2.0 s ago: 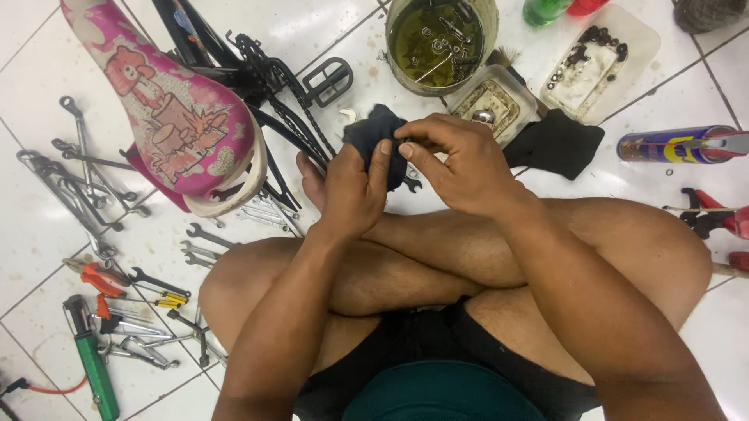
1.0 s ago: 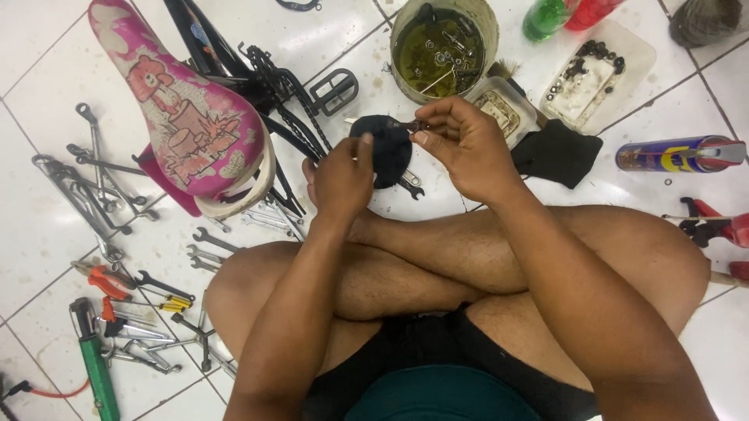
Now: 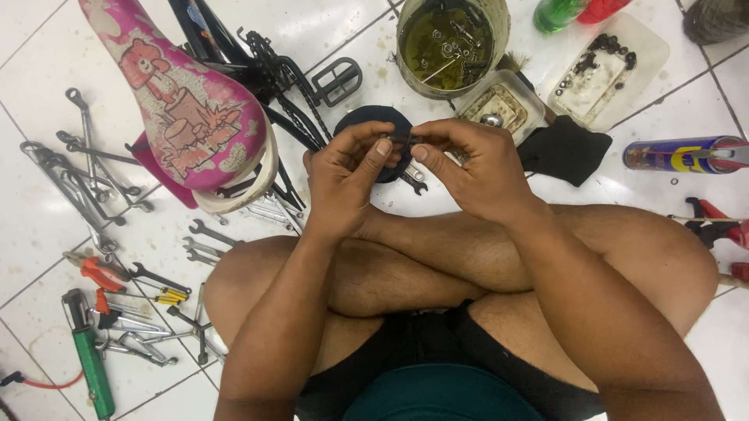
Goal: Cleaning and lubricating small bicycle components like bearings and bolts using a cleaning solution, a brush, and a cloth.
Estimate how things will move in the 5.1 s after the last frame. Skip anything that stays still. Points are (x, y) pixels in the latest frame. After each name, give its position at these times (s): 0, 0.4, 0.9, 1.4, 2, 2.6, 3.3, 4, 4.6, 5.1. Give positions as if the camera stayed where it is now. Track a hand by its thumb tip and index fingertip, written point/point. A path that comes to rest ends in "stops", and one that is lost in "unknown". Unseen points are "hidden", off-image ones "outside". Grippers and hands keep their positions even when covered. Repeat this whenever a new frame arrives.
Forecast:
left hand: (388, 143)/(390, 127) (394, 147)/(397, 128) (388, 131)/(397, 131) (394, 133)/(399, 128) (373, 126)/(372, 118) (382, 164)/(378, 145) (473, 158)/(477, 136) outside outside (657, 180)/(665, 123)
right hand: (418, 147)/(414, 134) (437, 126)/(422, 159) (419, 140)/(419, 131) (427, 131)/(421, 128) (409, 145)/(407, 135) (401, 139)/(396, 130) (479, 137)/(481, 115) (737, 348)/outside outside (736, 108)/outside

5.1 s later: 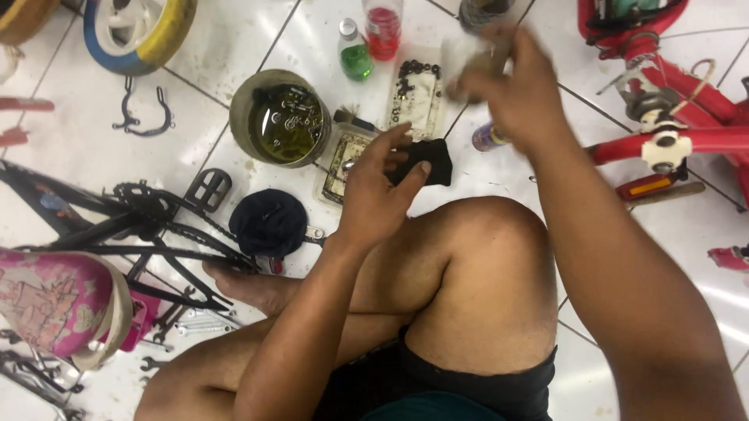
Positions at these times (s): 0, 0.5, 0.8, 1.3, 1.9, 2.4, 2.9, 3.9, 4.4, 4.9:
small clear plastic cup: (470, 68) hidden hidden hidden (351, 135) (338, 164) (319, 174) (371, 109) (339, 142) (329, 130)
plastic bottle of red liquid: (383, 26) (383, 26) (383, 26) (383, 26) (383, 26) (383, 26) (383, 26) (430, 23) (382, 54) (370, 92)
white bottle cap: hidden hidden hidden hidden hidden hidden hidden hidden (383, 7) (354, 54)
left hand: (423, 174)/(408, 127) (368, 175)/(361, 158) (364, 169)/(359, 154) (364, 175)/(357, 160) (331, 179)/(308, 147) (344, 193)/(311, 155) (335, 195)/(300, 159) (379, 131)/(356, 92) (351, 157)/(321, 131) (341, 147)/(312, 120)
right hand: (462, 87)/(484, 35) (456, 34)/(458, 31) (450, 50)/(454, 46) (451, 46)/(459, 41) (370, 162)/(358, 105) (349, 194)/(337, 139) (420, 50)/(435, 14) (422, 12)/outside (375, 77)/(383, 24) (372, 116)/(357, 43)

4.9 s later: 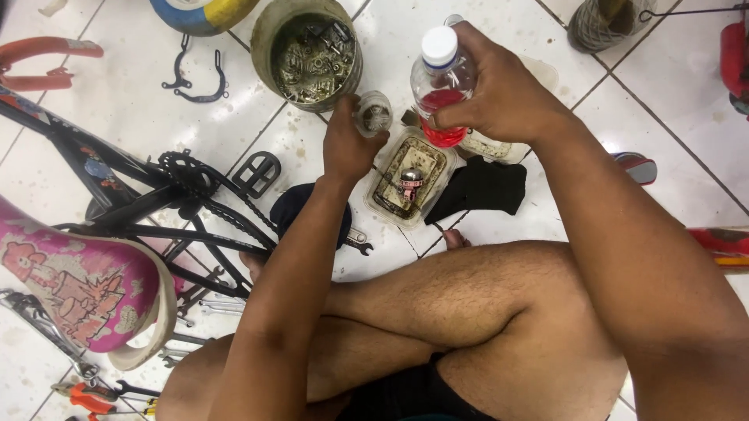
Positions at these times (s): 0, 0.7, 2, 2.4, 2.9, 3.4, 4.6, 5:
plastic bottle of red liquid: (442, 91) (432, 107) (432, 109) (440, 110) (440, 111) (438, 113) (440, 115) (439, 109)
white bottle cap: (439, 44) (397, 88) hidden hidden hidden (337, 119) (344, 112) (355, 90)
left hand: (384, 138)/(358, 101) (403, 102)/(407, 64) (353, 86)/(350, 108) (338, 114)/(341, 123) (340, 117)/(343, 125) (343, 118)/(344, 125) (346, 114)/(338, 110) (360, 92)/(353, 87)
right hand: (443, 125)/(445, 30) (433, 143)/(414, 73) (422, 140)/(422, 80) (429, 140)/(432, 83) (431, 146)/(434, 89) (429, 146)/(435, 92) (430, 149)/(435, 98) (426, 142)/(430, 82)

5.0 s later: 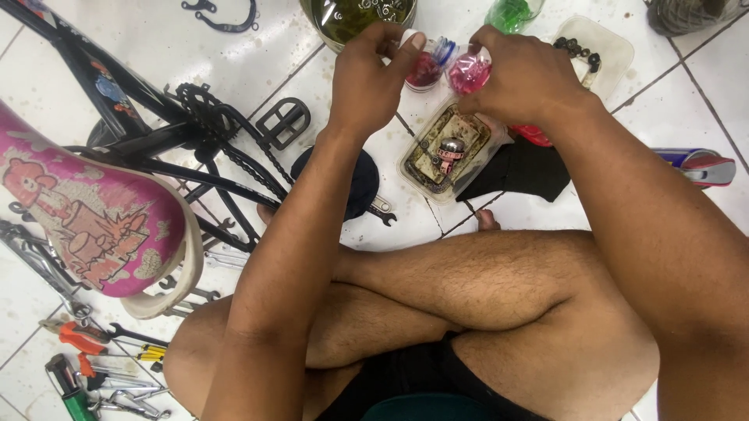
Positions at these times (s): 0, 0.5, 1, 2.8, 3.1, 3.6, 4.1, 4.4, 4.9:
dark blue cloth: (357, 181) (357, 181) (357, 181) (357, 181) (357, 181) (357, 181) (342, 172) (344, 178) (307, 164)
plastic bottle of red liquid: (482, 80) (455, 64) (461, 73) outside stops
white bottle cap: (410, 41) (418, 25) (430, 24) hidden hidden hidden hidden hidden hidden
wooden-handled paintbrush: hidden hidden hidden (465, 96) (465, 96) (465, 96) (465, 96) (478, 97) (487, 68)
dirty plastic tray holding a bicycle bell: (448, 149) (448, 149) (448, 149) (448, 149) (451, 136) (456, 142) (402, 146) stops
left hand: (418, 43)/(405, 38) (433, 18)/(405, 54) (442, 42)/(441, 7) (335, 158)/(331, 154) (337, 166)/(333, 155) (341, 167)/(337, 167) (324, 153)/(318, 157) (337, 146)/(336, 143) (385, 176)/(385, 172)
right hand: (469, 113)/(483, 47) (446, 92)/(464, 17) (450, 110)/(452, 27) unknown

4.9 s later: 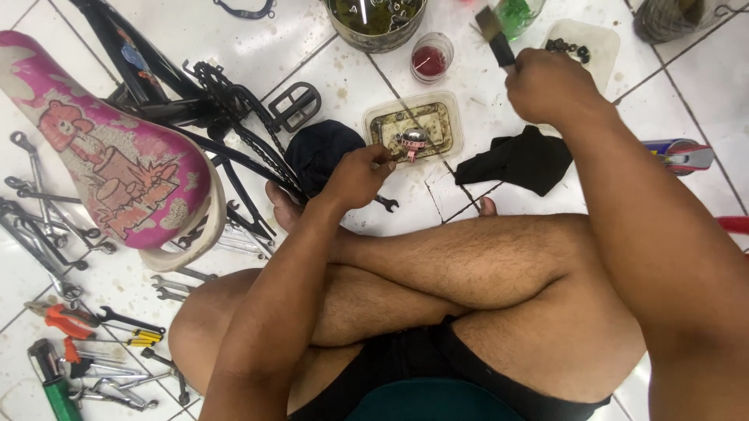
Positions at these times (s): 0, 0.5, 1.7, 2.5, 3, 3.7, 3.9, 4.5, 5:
small dark metal bolt: (394, 156) (372, 136) (385, 118) (395, 135) (388, 130) stops
wooden-handled paintbrush: (503, 51) (465, 74) (444, 51) (493, 130) (425, 151) (424, 138) (417, 137) (419, 140) (423, 135)
left hand: (389, 168)/(389, 166) (367, 146)/(371, 146) (382, 135)/(384, 134) (389, 149)/(394, 148) (389, 140)/(396, 145) (386, 141)/(390, 146) (387, 141)/(389, 145) stops
right hand: (517, 81)/(524, 85) (483, 97)/(474, 46) (452, 59)/(454, 62) (495, 100)/(494, 89) (434, 135)/(428, 118) (427, 134)/(422, 117) stops

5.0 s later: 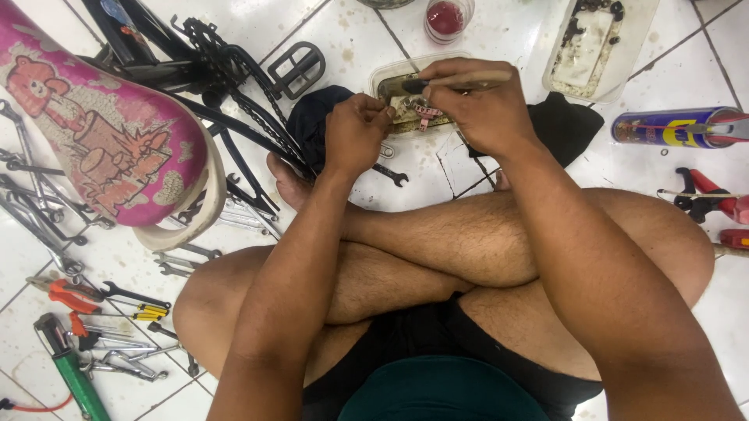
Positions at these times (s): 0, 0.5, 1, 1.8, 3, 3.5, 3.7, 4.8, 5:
wooden-handled paintbrush: (445, 83) (452, 80) (451, 82) (471, 58) (441, 79) (445, 80) (444, 85) (436, 86) (433, 86)
right hand: (430, 99)/(424, 79) (435, 95)/(428, 76) (435, 94)/(429, 77) (458, 62)/(452, 54) (426, 93)/(419, 72) (430, 93)/(423, 74) (430, 96)/(422, 79) (426, 98)/(418, 81) (423, 95)/(414, 78)

